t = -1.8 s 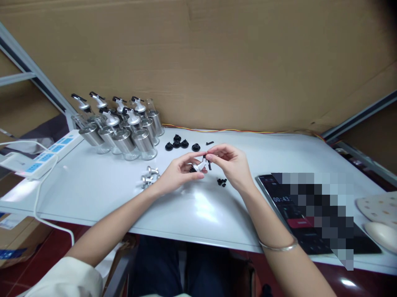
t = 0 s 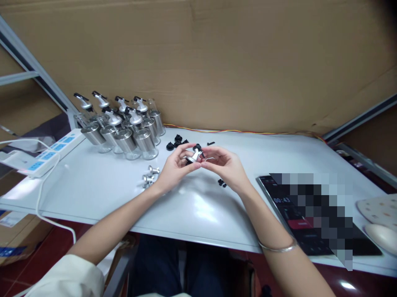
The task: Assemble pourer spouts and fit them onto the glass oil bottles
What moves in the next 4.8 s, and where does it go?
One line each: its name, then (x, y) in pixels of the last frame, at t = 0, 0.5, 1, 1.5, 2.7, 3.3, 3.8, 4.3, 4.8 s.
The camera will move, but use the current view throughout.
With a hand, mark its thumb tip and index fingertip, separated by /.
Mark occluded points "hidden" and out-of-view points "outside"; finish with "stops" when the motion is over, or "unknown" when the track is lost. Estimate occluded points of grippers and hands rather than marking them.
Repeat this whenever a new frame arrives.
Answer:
silver pourer spout with black lever: (195, 155) (195, 156) (194, 158) (195, 159) (195, 158) (227, 142) (229, 144) (240, 144) (245, 143)
glass oil bottle with steel sleeve: (112, 137) (112, 137) (112, 137) (112, 137) (112, 137) (112, 137) (106, 136) (78, 129) (202, 172)
left hand: (202, 165)/(196, 146) (203, 166)/(197, 145) (203, 169)/(192, 151) (204, 170)/(193, 152) (197, 167)/(199, 151) (97, 123)/(77, 114) (111, 128)/(100, 127) (143, 120)/(133, 118) (215, 162)/(208, 154)
right hand: (200, 164)/(201, 151) (200, 165)/(198, 153) (196, 168)/(195, 154) (197, 167)/(199, 163) (192, 169)/(195, 159) (220, 144)/(218, 140) (225, 143)/(220, 140) (241, 143)/(229, 140) (251, 143)/(232, 143)

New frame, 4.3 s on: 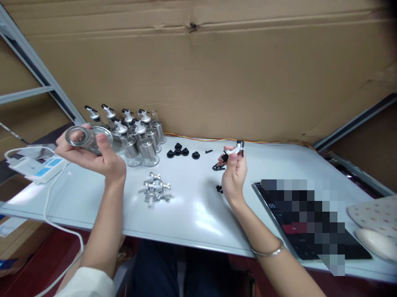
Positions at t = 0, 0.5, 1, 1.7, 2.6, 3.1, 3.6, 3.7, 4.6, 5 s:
silver pourer spout with black lever: (233, 152) (238, 151) (233, 151) (209, 156) (204, 156) (201, 160) (201, 162) (202, 162) (177, 150) (69, 125)
glass oil bottle with steel sleeve: (93, 139) (200, 177) (200, 178) (201, 181) (201, 181) (200, 181) (200, 181) (200, 181) (189, 170) (93, 150)
left hand: (147, 131)/(139, 129) (211, 168)/(205, 161) (213, 181)/(211, 171) (213, 197)/(213, 174) (211, 197)/(211, 179) (212, 196)/(214, 169) (211, 196)/(211, 162) (210, 197)/(210, 162) (203, 174)/(194, 157) (104, 141)/(90, 139)
right hand: (234, 151)/(224, 149) (242, 152)/(226, 151) (229, 155)/(222, 149) (211, 156)/(205, 155) (207, 159)/(200, 157) (205, 164)/(202, 161) (204, 165)/(204, 166) (203, 165)/(204, 167) (234, 152)/(216, 144) (228, 152)/(215, 146)

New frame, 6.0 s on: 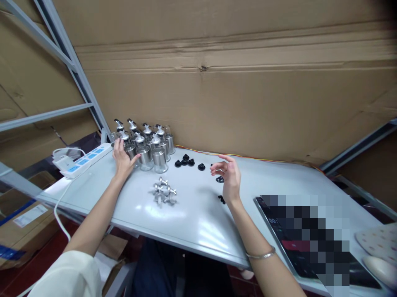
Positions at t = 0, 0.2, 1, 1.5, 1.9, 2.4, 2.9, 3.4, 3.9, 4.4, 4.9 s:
bare silver spout body: hidden hidden (171, 194) (196, 179) (198, 179) (197, 176) (199, 177) (199, 180) (202, 185) stops
left hand: (141, 154)/(123, 139) (137, 151)/(123, 141) (159, 171)/(163, 171) (186, 168)/(189, 163) (197, 179)/(198, 180) (198, 183)/(196, 173) (203, 190)/(205, 175) (203, 190)/(207, 180) (207, 198)/(211, 190) (207, 197)/(210, 188) (204, 193)/(209, 186)
right hand: (229, 161)/(220, 157) (228, 161)/(219, 158) (177, 198)/(176, 201) (200, 178)/(199, 183) (201, 181)/(201, 187) (200, 179)/(199, 188) (199, 181)/(202, 191) (202, 183)/(203, 189) (203, 179)/(200, 179) (204, 177)/(201, 177) (233, 166)/(229, 163)

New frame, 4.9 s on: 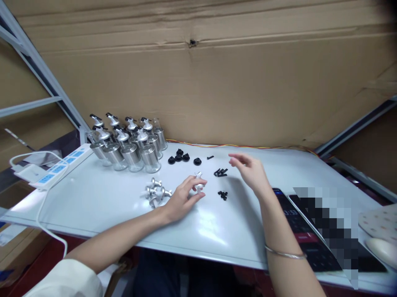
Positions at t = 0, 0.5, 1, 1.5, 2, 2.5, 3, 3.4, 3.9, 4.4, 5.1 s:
small black spout cap: hidden hidden hidden hidden (222, 193) (222, 192) (217, 172) (216, 172) (209, 174) (207, 176) (208, 179)
right hand: (231, 159)/(227, 156) (232, 184)/(226, 181) (228, 181)/(223, 176) (227, 180)/(224, 178) (225, 197)/(226, 194) (226, 194)/(224, 195) (222, 173)/(216, 173) (217, 175)/(219, 173) (210, 176)/(211, 174) (206, 179)/(207, 176) (208, 179)/(203, 177)

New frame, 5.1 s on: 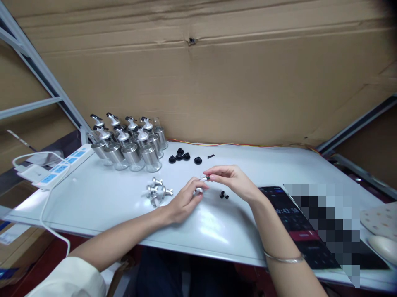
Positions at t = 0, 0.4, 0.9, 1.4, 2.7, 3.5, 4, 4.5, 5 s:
small black spout cap: hidden hidden hidden hidden (223, 182) (227, 191) stops
right hand: (208, 178)/(203, 176) (210, 181)/(197, 178) (209, 184)/(202, 183) (229, 170)/(225, 172) (231, 185)/(224, 184) (220, 182)/(225, 191) (210, 173)/(204, 176) (210, 182)/(197, 180) (210, 186)/(203, 186)

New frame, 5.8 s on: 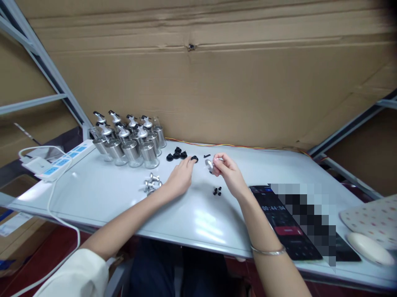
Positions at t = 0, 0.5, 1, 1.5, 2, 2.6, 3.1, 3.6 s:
bare silver spout body: (211, 165) (217, 165) (219, 164) (221, 161) (213, 169) (207, 167) (201, 168) (200, 171)
black round stopper: (195, 158) (193, 160) (191, 165) (198, 182) (196, 171) stops
left hand: (187, 172)/(196, 162) (191, 166)/(195, 165) (189, 171)/(193, 166) (196, 184)/(197, 181) (197, 170)/(198, 172) (198, 175)/(195, 167) (196, 169)/(195, 169) (194, 170)/(194, 170)
right hand: (213, 158)/(215, 162) (219, 152)/(222, 163) (220, 151)/(224, 163) (224, 150)/(222, 160) (214, 154)/(221, 166) (207, 160)/(212, 166) (202, 163)/(205, 168) (200, 172)/(204, 172)

